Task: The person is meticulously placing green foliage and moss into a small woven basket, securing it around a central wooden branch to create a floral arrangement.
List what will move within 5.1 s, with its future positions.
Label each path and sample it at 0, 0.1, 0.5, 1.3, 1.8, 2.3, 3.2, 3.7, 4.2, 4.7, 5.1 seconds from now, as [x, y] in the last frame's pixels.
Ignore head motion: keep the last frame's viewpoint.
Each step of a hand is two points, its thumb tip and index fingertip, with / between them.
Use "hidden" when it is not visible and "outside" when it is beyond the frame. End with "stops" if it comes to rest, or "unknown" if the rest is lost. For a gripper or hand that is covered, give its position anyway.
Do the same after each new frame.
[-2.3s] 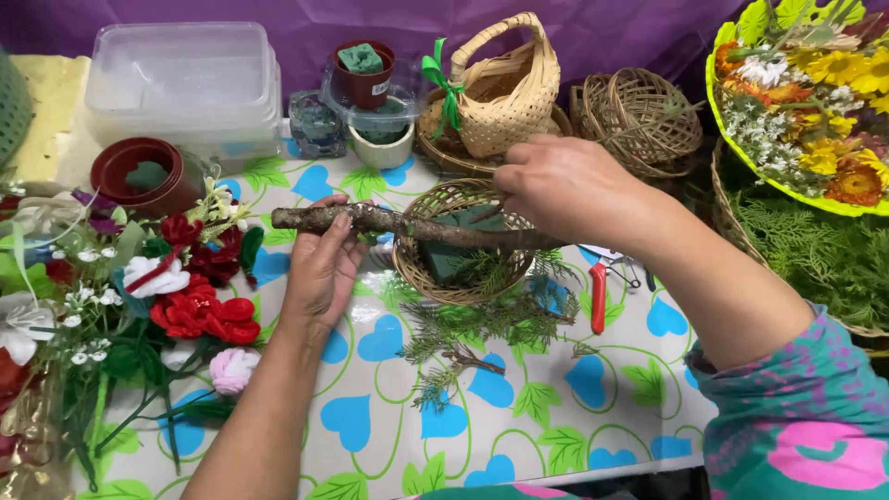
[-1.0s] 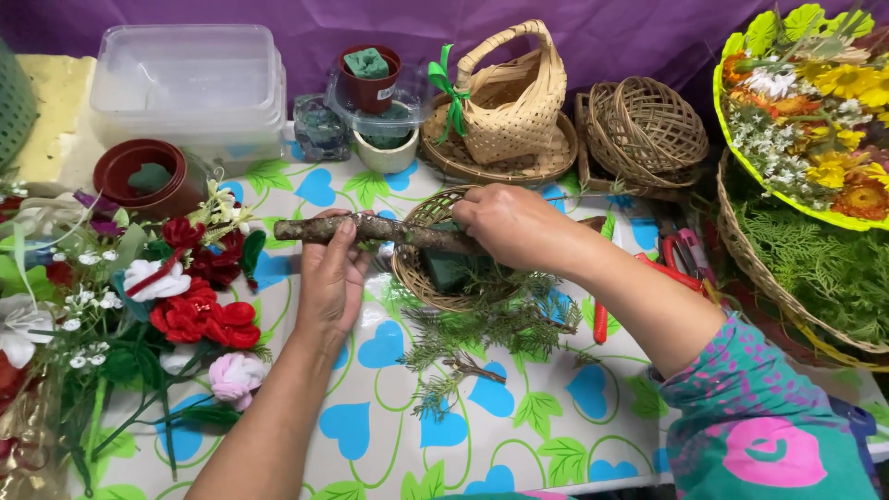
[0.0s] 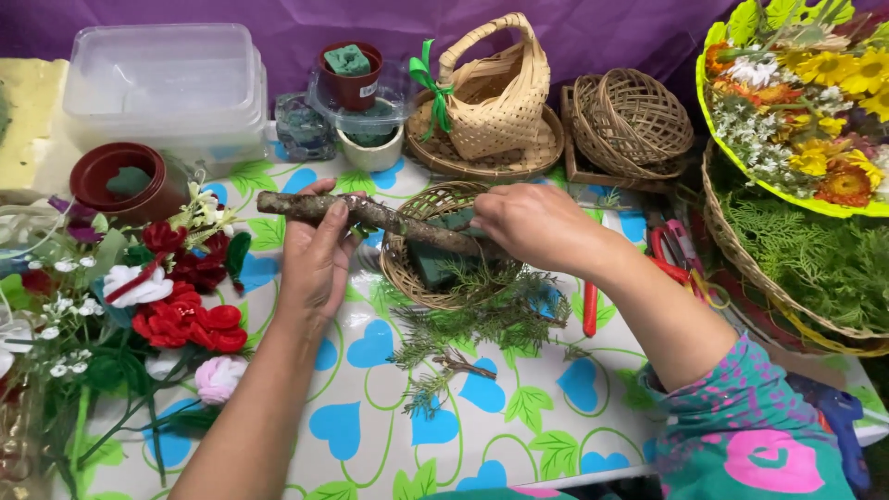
cypress sprig with brown forked stem: [438, 367] [438, 367] [438, 367] [438, 367] [438, 367] [438, 367] [438, 367] [438, 367] [438, 367] [443, 365] [451, 348]
left hand: [342, 204]/[330, 184] [345, 197]/[333, 177] [331, 175]/[315, 150] [351, 196]/[355, 184] [355, 196]/[352, 210] [347, 179]/[345, 173] [349, 188]/[344, 191] [349, 185]/[345, 185] [346, 188]/[339, 165] [349, 192]/[343, 174] [351, 187]/[343, 174]
right hand: [480, 221]/[482, 222] [482, 223]/[480, 221] [486, 225]/[483, 220] [483, 226]/[489, 231] [486, 224]/[476, 225] [478, 237]/[473, 238] [488, 228]/[491, 231] [480, 233]/[488, 235] [472, 233]/[481, 194] [480, 381]/[483, 363] [493, 363]/[500, 354]

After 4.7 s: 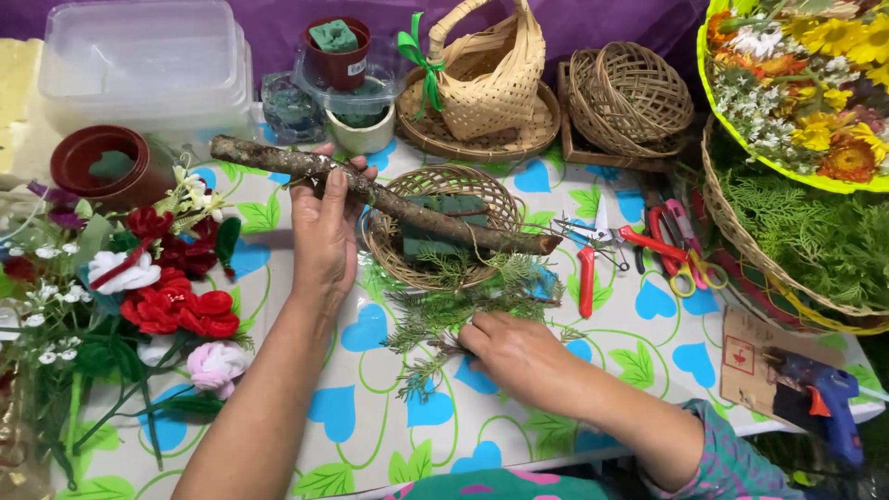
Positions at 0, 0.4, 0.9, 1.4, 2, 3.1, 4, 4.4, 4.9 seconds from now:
cypress sprig with brown forked stem: [438, 349] [445, 332] [439, 346] [443, 367] [487, 256] [459, 242] [450, 241] [435, 244] [449, 249]
left hand: [336, 174]/[330, 155] [339, 169]/[331, 156] [341, 169]/[333, 156] [342, 173]/[328, 158] [341, 173]/[330, 167] [343, 174]/[333, 178] [344, 175]/[339, 179] [355, 170]/[347, 179] [357, 171]/[353, 179]
right hand: [476, 365]/[478, 347] [487, 346]/[494, 337] [467, 349]/[473, 328] [473, 358]/[472, 360] [475, 255]/[475, 250] [474, 237]/[464, 230] [475, 238]/[470, 239] [464, 233]/[458, 238] [479, 235]/[468, 229]

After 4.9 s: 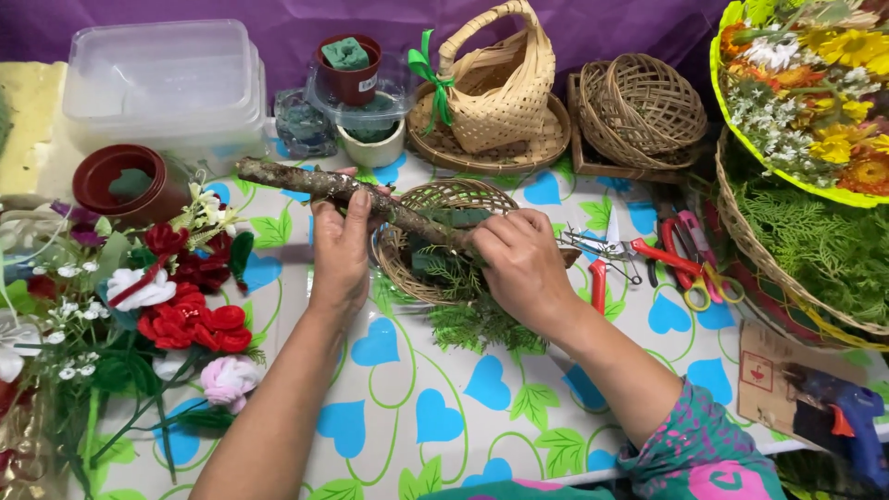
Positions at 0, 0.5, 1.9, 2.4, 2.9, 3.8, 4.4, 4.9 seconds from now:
cypress sprig with brown forked stem: [458, 264] [453, 264] [444, 258] [449, 257] [456, 255] [435, 222] [459, 255] [459, 255]
bushy green cypress sprig: [495, 326] [495, 326] [495, 326] [495, 326] [495, 326] [495, 326] [495, 326] [507, 313]
left hand: [366, 189]/[363, 195] [374, 182]/[360, 207] [368, 194]/[357, 168] [371, 194]/[360, 165] [366, 191]/[357, 164] [370, 185]/[353, 197] [372, 180]/[352, 201] [372, 194]/[350, 208]
right hand: [488, 249]/[477, 244] [479, 247]/[473, 253] [445, 251]/[458, 256] [457, 252]/[468, 253] [473, 249]/[484, 249] [448, 239]/[462, 242] [561, 228]/[556, 205] [533, 322]/[536, 302]

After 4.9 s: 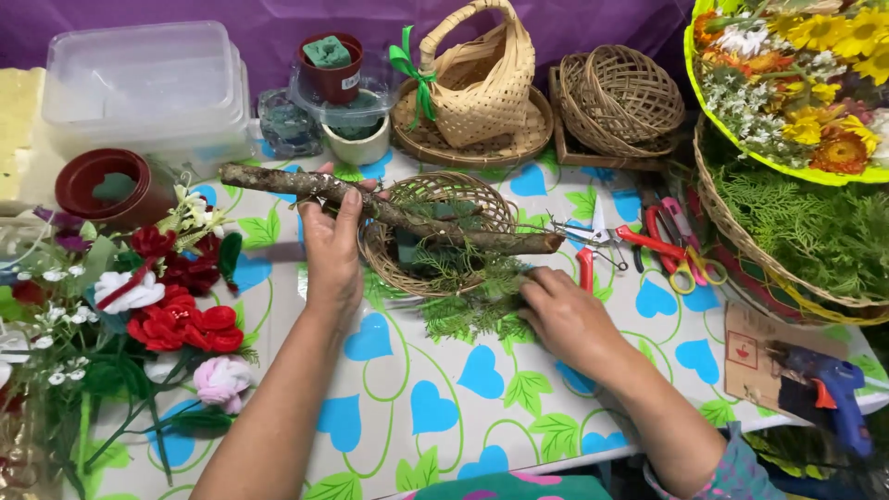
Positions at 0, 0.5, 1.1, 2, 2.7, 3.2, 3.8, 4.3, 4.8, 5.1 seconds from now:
bark-covered wooden branch: [392, 217] [394, 217] [394, 214] [402, 213] [395, 205] [384, 195] stops
small round woven basket with floral foam: [436, 235] [436, 235] [436, 235] [445, 233] [435, 230] [422, 225] [420, 227] stops
bushy green cypress sprig: [495, 303] [508, 314] [500, 325] stops
left hand: [355, 189]/[334, 203] [360, 185]/[330, 201] [364, 184]/[353, 179] [390, 228]/[336, 165] [365, 219]/[372, 206] [345, 211]/[352, 194] [382, 255]/[370, 208] [391, 252]/[380, 204] [411, 229]/[418, 197] [413, 228]/[427, 207]
right hand: [522, 312]/[524, 292] [543, 324]/[539, 313] [553, 276]/[548, 267] [520, 257]/[520, 232] [504, 265]/[498, 234] [488, 268]/[486, 241] [483, 264]/[482, 238] [479, 265]/[481, 240] [478, 268]/[479, 241] [483, 276]/[482, 235]

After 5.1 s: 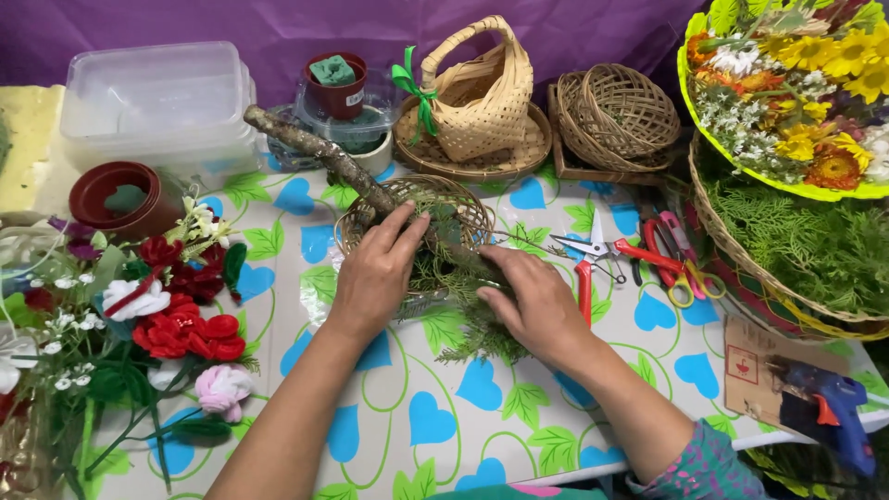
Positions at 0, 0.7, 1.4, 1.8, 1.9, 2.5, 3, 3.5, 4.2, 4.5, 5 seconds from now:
bark-covered wooden branch: [388, 207] [390, 215] [390, 219] [397, 223] [397, 224] [400, 224] [405, 225] [408, 225] [412, 229] stops
right hand: [481, 288]/[480, 248] [548, 266]/[552, 250] [481, 263]/[483, 236] [504, 262]/[500, 239] [507, 261]/[504, 238] [515, 258]/[514, 235] [520, 255]/[514, 235] [517, 254]/[515, 232] [525, 245]/[523, 230] [533, 242]/[532, 227] [524, 257]/[524, 237]

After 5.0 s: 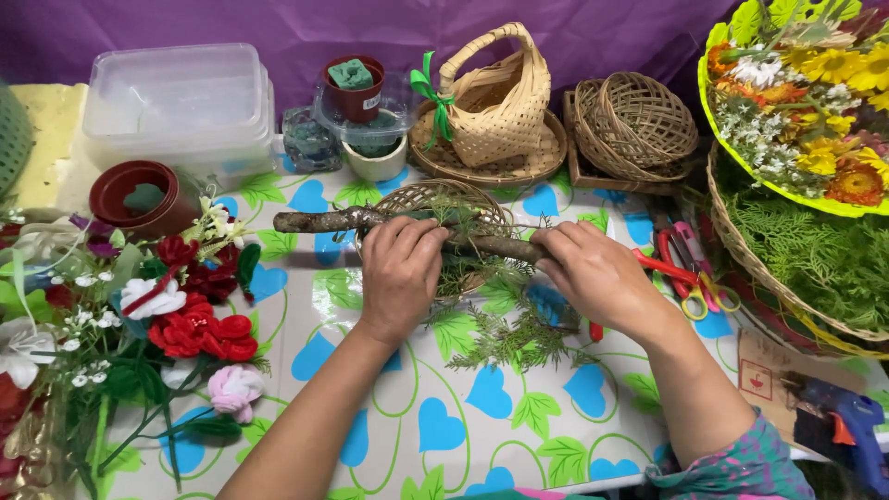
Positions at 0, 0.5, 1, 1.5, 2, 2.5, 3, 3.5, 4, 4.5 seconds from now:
left hand: [437, 244]/[445, 233] [437, 246]/[447, 236] [441, 245]/[450, 234] [440, 242]/[448, 232] [441, 242]/[452, 234] [440, 243]/[450, 233] [440, 239]/[445, 236] [445, 240]/[439, 241] [446, 242]/[432, 227] [444, 240]/[417, 215]
right hand: [540, 265]/[540, 245] [533, 260]/[531, 253] [540, 260]/[539, 241] [493, 220]/[488, 199] [474, 214]/[471, 205] [490, 196]/[504, 194] [456, 202]/[466, 192] [419, 206]/[431, 199] [425, 216]/[436, 211] [435, 211]/[440, 215]

